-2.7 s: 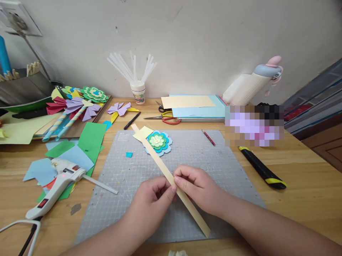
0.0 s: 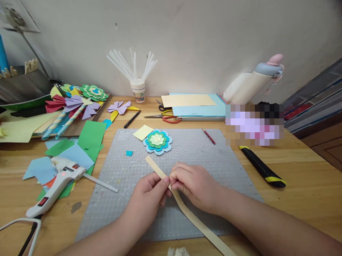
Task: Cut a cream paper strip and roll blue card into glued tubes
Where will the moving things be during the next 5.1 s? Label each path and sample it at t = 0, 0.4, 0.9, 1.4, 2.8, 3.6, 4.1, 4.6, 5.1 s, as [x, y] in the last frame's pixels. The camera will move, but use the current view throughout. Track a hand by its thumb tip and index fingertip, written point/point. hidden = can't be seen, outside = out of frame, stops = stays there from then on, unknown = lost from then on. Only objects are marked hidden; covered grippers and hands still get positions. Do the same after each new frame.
long cream paper strip: [183, 207] [176, 186] [180, 192] [179, 192] [187, 198] [175, 187] [175, 191] [173, 190] [171, 187]
left hand: [172, 176]/[171, 191] [159, 164]/[157, 178] [162, 165]/[159, 178] [161, 165]/[159, 179] [172, 169]/[169, 180] [171, 174]/[168, 184] [174, 178]/[172, 190] [172, 178]/[170, 189] [165, 173]/[165, 183]
right hand: [173, 182]/[174, 190] [185, 163]/[186, 169] [185, 154]/[181, 163] [196, 142]/[194, 142] [174, 175]/[174, 188] [177, 179]/[175, 178] [176, 179]/[174, 184] [173, 180]/[173, 185] [181, 166]/[181, 171]

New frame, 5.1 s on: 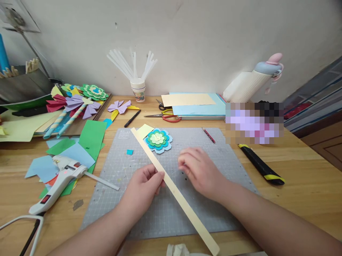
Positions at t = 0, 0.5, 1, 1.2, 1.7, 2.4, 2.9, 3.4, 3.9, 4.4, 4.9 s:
long cream paper strip: [171, 185] [163, 175] [164, 173] [167, 176] [164, 170] [163, 169] [167, 176] [168, 179] [162, 169] [161, 165] [175, 174]
left hand: [165, 171]/[165, 181] [166, 168]/[162, 178] [171, 174]/[169, 180] [173, 175]/[171, 187] [172, 174]/[168, 187] [172, 174]/[170, 186] [172, 173]/[168, 187] [172, 175]/[171, 188] [167, 171]/[167, 184] [169, 170]/[165, 183] [164, 165]/[162, 174]
right hand: [181, 164]/[181, 169] [170, 184]/[174, 190] [170, 178]/[175, 184] [172, 175]/[175, 182] [173, 180]/[173, 182] [172, 178]/[172, 179] [173, 177]/[170, 180] [174, 178]/[173, 183] [175, 177]/[176, 184] [180, 163]/[181, 169] [175, 174]/[183, 183]

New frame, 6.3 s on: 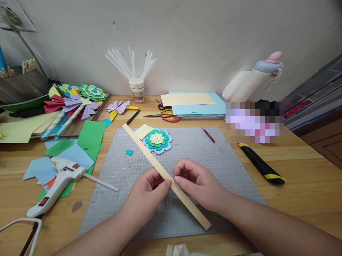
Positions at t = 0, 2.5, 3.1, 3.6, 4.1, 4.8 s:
long cream paper strip: [165, 174] [192, 145] [191, 139] [119, 154] [119, 155] [126, 155]
right hand: [174, 177]/[178, 181] [192, 146]/[192, 154] [193, 148]/[192, 155] [158, 228]/[152, 186] [191, 200]/[190, 167] outside

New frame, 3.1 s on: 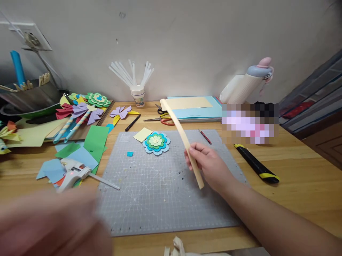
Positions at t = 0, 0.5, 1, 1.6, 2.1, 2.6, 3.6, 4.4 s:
long cream paper strip: [185, 140] [121, 153] [121, 154] [126, 155] [132, 156] [88, 154] hidden [144, 160]
right hand: [186, 148]/[186, 155] [154, 219]/[150, 183] [186, 196]/[185, 166] outside outside [215, 209]/[195, 200] [148, 169]/[145, 165] [176, 156]/[175, 161]

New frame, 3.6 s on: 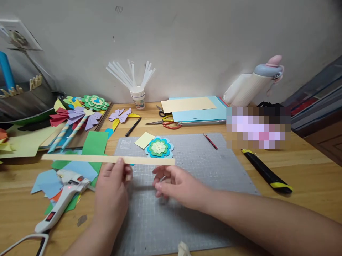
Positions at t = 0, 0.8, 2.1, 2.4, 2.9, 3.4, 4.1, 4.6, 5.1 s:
long cream paper strip: hidden [148, 174] [166, 167] [167, 165] [162, 170] [163, 170] [160, 168] [162, 168] [155, 165]
right hand: [153, 185]/[149, 178] [183, 169]/[182, 173] [175, 181]/[181, 186] [176, 181]/[181, 186] [174, 185]/[177, 186] [174, 185]/[177, 185] [181, 183]/[179, 188] [181, 186]/[179, 190] [200, 146]/[201, 153]

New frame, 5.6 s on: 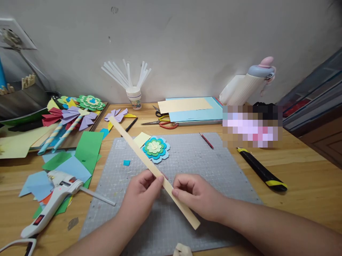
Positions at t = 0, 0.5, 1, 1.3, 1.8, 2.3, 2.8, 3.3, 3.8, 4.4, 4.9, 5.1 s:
long cream paper strip: [153, 169] [164, 182] [159, 178] [161, 177] [172, 181] [174, 189] [166, 180] [166, 183] [160, 179] [148, 175] [171, 187] [181, 175]
left hand: [166, 175]/[164, 184] [164, 175]/[160, 188] [167, 177]/[163, 190] [170, 178]/[166, 186] [166, 173]/[164, 176] [172, 176]/[169, 176] [167, 175]/[162, 183] [176, 186]/[172, 193] [173, 181]/[168, 189] [168, 179]/[163, 192] [150, 162]/[146, 173] [129, 151]/[125, 152]
right hand: [172, 192]/[180, 198] [171, 185]/[175, 188] [176, 176]/[181, 183] [176, 170]/[181, 179] [173, 182]/[172, 188] [173, 187]/[170, 194] [178, 165]/[188, 176] [174, 190]/[178, 196] [173, 186]/[176, 192] [182, 172]/[188, 181] [183, 192]/[191, 193] [192, 179]/[199, 185]

